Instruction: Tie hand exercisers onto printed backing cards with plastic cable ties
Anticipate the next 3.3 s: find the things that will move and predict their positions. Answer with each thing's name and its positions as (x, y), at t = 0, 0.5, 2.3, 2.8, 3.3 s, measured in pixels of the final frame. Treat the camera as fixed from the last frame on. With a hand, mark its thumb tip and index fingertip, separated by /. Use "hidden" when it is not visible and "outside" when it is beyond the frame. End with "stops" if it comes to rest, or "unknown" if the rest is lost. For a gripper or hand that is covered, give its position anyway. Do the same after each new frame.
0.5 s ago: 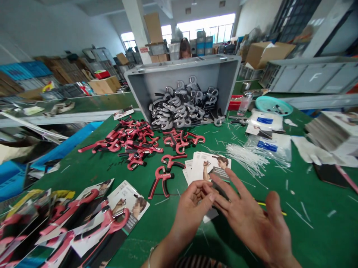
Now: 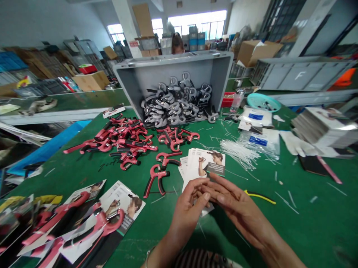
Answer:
printed backing card: (205, 170) (205, 170) (202, 180) (199, 180) (199, 178)
stack of printed backing cards: (199, 175) (199, 175) (202, 184) (199, 183) (199, 180)
left hand: (208, 194)/(208, 182) (211, 206)/(213, 202) (183, 171)/(185, 167) (191, 171)/(188, 162) (196, 194)/(203, 187)
right hand: (222, 196)/(213, 174) (221, 202)/(212, 182) (211, 155)/(210, 160) (219, 172)/(216, 177) (224, 196)/(219, 199)

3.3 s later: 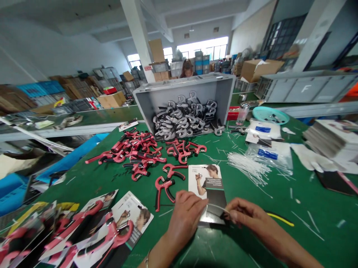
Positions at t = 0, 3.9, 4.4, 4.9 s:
printed backing card: (207, 191) (183, 193) (188, 197) (197, 191)
right hand: (232, 211)/(227, 213) (189, 189)/(187, 191) (254, 190)/(252, 189) (265, 184)/(259, 180)

